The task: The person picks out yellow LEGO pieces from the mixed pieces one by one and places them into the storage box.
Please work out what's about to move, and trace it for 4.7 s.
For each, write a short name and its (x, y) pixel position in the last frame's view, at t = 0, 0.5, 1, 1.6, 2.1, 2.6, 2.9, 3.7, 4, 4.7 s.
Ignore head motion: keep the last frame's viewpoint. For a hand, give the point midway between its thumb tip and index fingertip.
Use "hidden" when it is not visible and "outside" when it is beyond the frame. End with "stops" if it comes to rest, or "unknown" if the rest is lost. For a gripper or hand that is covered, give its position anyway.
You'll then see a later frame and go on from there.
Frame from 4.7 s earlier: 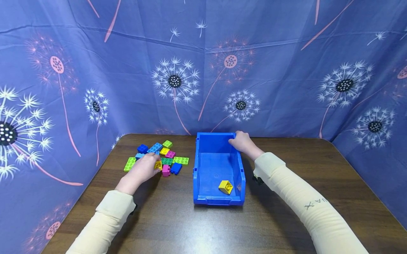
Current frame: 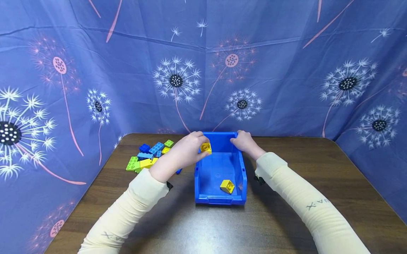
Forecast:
yellow square LEGO brick: (205, 147) (212, 153) (214, 161) (218, 168) (218, 173) (219, 176) (220, 180) (222, 184) stops
left hand: (214, 151) (220, 157) (221, 164) (225, 172) (225, 176) (225, 179) (225, 179) (228, 182) stops

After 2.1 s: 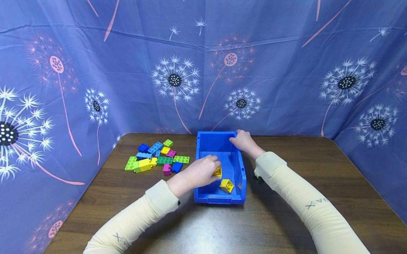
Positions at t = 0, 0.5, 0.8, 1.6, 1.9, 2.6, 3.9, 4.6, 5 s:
yellow square LEGO brick: (218, 172) (218, 176) (219, 179) (221, 183) (223, 185) (223, 185) hidden (217, 184) (217, 184)
left hand: (224, 176) (224, 178) (225, 179) (227, 181) (227, 183) (228, 184) (229, 181) (228, 177) (226, 173)

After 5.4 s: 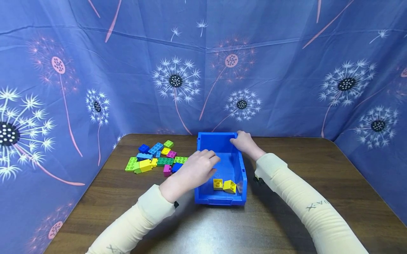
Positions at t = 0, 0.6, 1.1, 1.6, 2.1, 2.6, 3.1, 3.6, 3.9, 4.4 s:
left hand: (223, 168) (213, 162) (202, 158) (194, 157) (182, 159) (172, 160) (163, 162) (154, 163) (151, 165) (149, 166)

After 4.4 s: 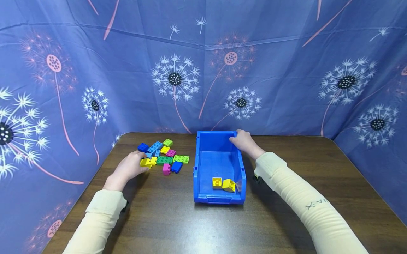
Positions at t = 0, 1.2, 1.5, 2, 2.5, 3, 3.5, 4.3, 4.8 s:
yellow rectangular LEGO brick: (145, 163) (146, 164) (146, 163) (146, 163) (146, 162) (144, 160) (144, 157) (147, 153) (150, 150)
left hand: (149, 164) (149, 165) (149, 164) (149, 164) (148, 163) (147, 161) (149, 157) (151, 153) (154, 151)

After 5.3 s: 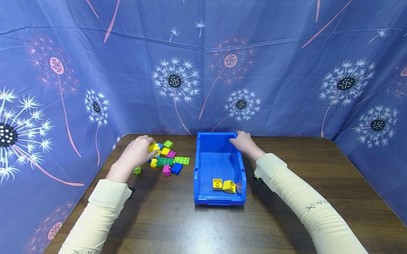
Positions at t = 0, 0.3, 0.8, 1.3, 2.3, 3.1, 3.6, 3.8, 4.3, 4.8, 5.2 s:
yellow rectangular LEGO brick: (154, 149) (156, 147) (160, 146) (165, 146) (179, 147) (193, 150) (203, 154) (207, 156) (213, 161) (216, 166) (220, 171)
left hand: (158, 149) (161, 148) (165, 147) (170, 148) (184, 150) (199, 152) (209, 156) (213, 158) (220, 164) (223, 169) (227, 174)

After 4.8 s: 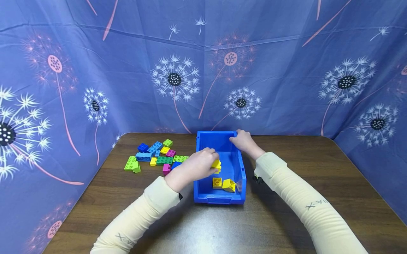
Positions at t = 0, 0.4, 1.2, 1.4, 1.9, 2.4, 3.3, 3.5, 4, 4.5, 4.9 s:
yellow rectangular LEGO brick: (216, 165) (220, 170) (229, 177) (230, 180) (232, 182) (231, 185) (230, 186) (229, 186) stops
left hand: (223, 168) (227, 173) (235, 180) (236, 182) (238, 185) (238, 187) (236, 190) stops

